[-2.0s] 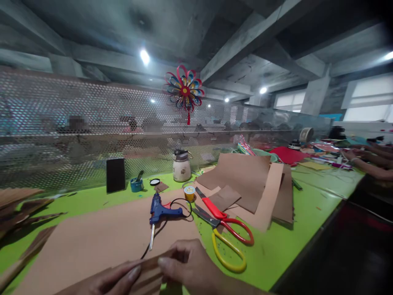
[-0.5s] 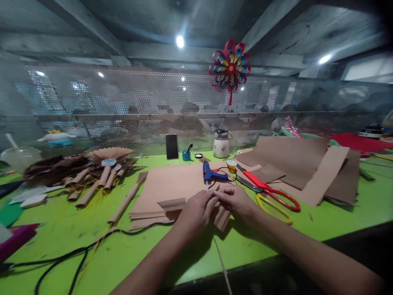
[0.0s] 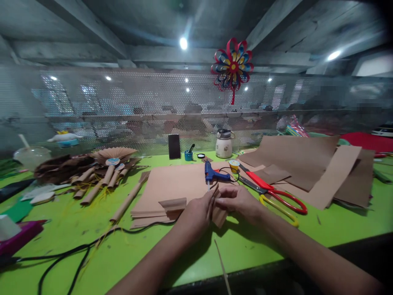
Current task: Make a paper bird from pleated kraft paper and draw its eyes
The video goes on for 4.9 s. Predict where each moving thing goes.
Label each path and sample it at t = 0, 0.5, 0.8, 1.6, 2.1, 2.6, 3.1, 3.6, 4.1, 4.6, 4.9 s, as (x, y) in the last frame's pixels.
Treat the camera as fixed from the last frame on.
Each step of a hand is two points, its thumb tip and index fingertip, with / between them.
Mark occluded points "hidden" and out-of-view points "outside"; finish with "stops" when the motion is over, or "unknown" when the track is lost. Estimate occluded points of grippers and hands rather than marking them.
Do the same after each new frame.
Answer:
pleated kraft paper piece: (217, 211) (218, 209) (219, 208) (217, 199) (214, 195) (217, 193) (219, 190) (222, 191) (225, 190) (221, 192) (220, 188)
left hand: (217, 201)/(221, 189) (216, 199)/(218, 208) (218, 202)/(222, 206) (220, 203)/(225, 203) (218, 199)/(218, 204) (218, 200)/(222, 206) (217, 203)/(222, 202) (221, 200)/(221, 209) (224, 201)/(224, 211) (222, 201)/(220, 211) (221, 198)/(222, 206)
right hand: (217, 202)/(214, 200) (216, 199)/(219, 202) (216, 196)/(222, 201) (216, 197)/(216, 202) (216, 197)/(219, 203) (217, 197)/(219, 202) (217, 195)/(222, 200) (220, 194)/(221, 194) (220, 194)/(224, 197) (239, 170)/(240, 172) (221, 190)/(220, 196)

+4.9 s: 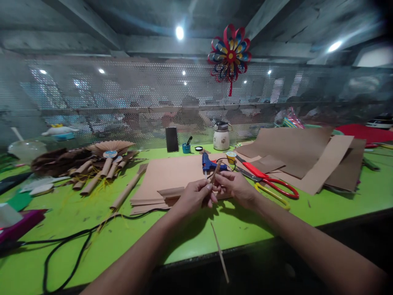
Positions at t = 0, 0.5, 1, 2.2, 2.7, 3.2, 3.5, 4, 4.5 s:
pleated kraft paper piece: (215, 175) (218, 177) (215, 181) (211, 191) (212, 193) (228, 165) (228, 166) (226, 174) (226, 176)
left hand: (216, 185)/(217, 192) (216, 188)/(216, 196) (215, 189)/(215, 196) (214, 192)/(215, 198) (212, 195)/(215, 202) (200, 178)/(205, 180) (205, 178)/(206, 182) (182, 166)/(184, 169) (171, 186)/(171, 182)
right hand: (216, 177)/(215, 183) (213, 183)/(214, 190) (213, 184)/(212, 191) (212, 189)/(212, 197) (215, 191)/(215, 201) (221, 171)/(221, 175) (224, 169)/(222, 173) (230, 163)/(233, 175) (223, 170)/(223, 180)

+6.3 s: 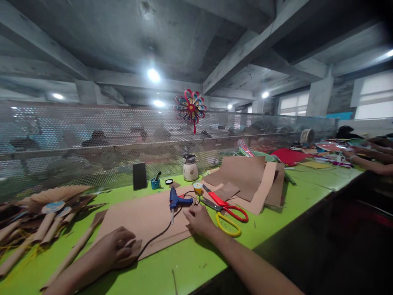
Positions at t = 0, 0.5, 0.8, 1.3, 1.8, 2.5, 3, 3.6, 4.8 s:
pleated kraft paper piece: (131, 248) (150, 240) (162, 235) (182, 226) (179, 226) (171, 226) (164, 223) (169, 220) (170, 214)
right hand: (186, 212)/(190, 222) (185, 213)/(189, 223) (185, 212)/(189, 223) (182, 208)/(185, 222) (177, 217)/(180, 227) (176, 215)/(187, 223) (170, 205)/(178, 212) (175, 207)/(182, 214) (177, 207)/(178, 206)

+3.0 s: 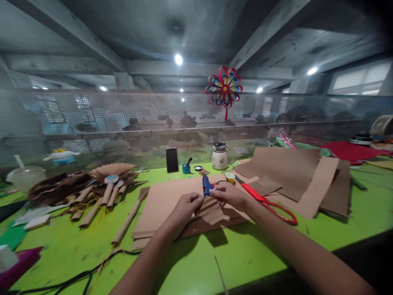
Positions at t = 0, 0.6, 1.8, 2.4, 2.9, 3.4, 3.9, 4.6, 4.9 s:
left hand: (207, 197)/(203, 207) (209, 200)/(208, 205) (205, 196)/(207, 196) (206, 203)/(210, 205) (212, 206)/(215, 204) (208, 203)/(212, 205) (211, 205)/(215, 205) (209, 203)/(213, 205) (213, 206)/(216, 208)
right hand: (210, 191)/(215, 198) (213, 193)/(219, 201) (217, 194)/(216, 193) (214, 202)/(211, 189) (213, 201)/(210, 192) (214, 203)/(211, 190) (212, 203)/(210, 192) (213, 206)/(210, 194) (212, 204)/(211, 196)

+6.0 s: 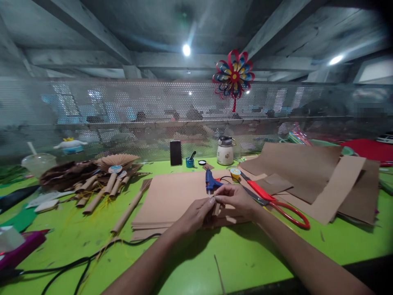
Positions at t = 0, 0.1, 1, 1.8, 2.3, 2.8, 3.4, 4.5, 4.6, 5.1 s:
pleated kraft paper piece: (216, 207) (216, 205) (214, 201) (214, 201) (216, 197) (217, 203) (214, 201) (215, 205) stops
left hand: (216, 200)/(220, 213) (219, 205)/(220, 211) (216, 202)/(219, 211) (219, 204)/(218, 213) (218, 211)/(219, 209) (222, 202)/(218, 209) (218, 200)/(216, 208) (216, 203)/(213, 213) (215, 203)/(214, 212) (214, 200)/(214, 209)
right hand: (215, 199)/(215, 199) (215, 199)/(216, 198) (213, 199)/(213, 192) (214, 200)/(216, 201) (220, 189)/(224, 192) (215, 198)/(218, 200) (213, 200)/(215, 200) (216, 198)/(215, 203) (216, 198)/(215, 203) (215, 202)/(214, 205)

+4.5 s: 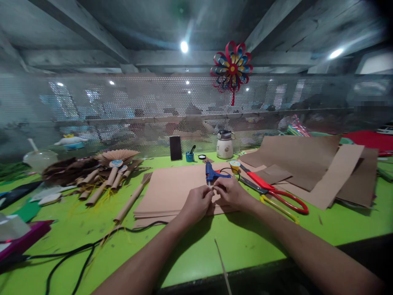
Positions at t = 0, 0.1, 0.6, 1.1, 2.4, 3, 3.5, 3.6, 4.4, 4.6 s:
pleated kraft paper piece: (214, 195) (214, 195) (212, 195) (207, 193) (210, 189) (225, 182) (217, 200) (218, 205) stops
left hand: (215, 192)/(213, 201) (215, 192)/(213, 201) (214, 189)/(213, 197) (204, 180)/(212, 194) unknown
right hand: (216, 188)/(215, 192) (216, 188)/(215, 192) (214, 191)/(214, 195) (215, 184)/(212, 188) (215, 185)/(212, 187) (220, 181)/(216, 183) (228, 204)/(224, 202) (227, 202)/(224, 200) (221, 174)/(221, 175) (219, 178)/(218, 176)

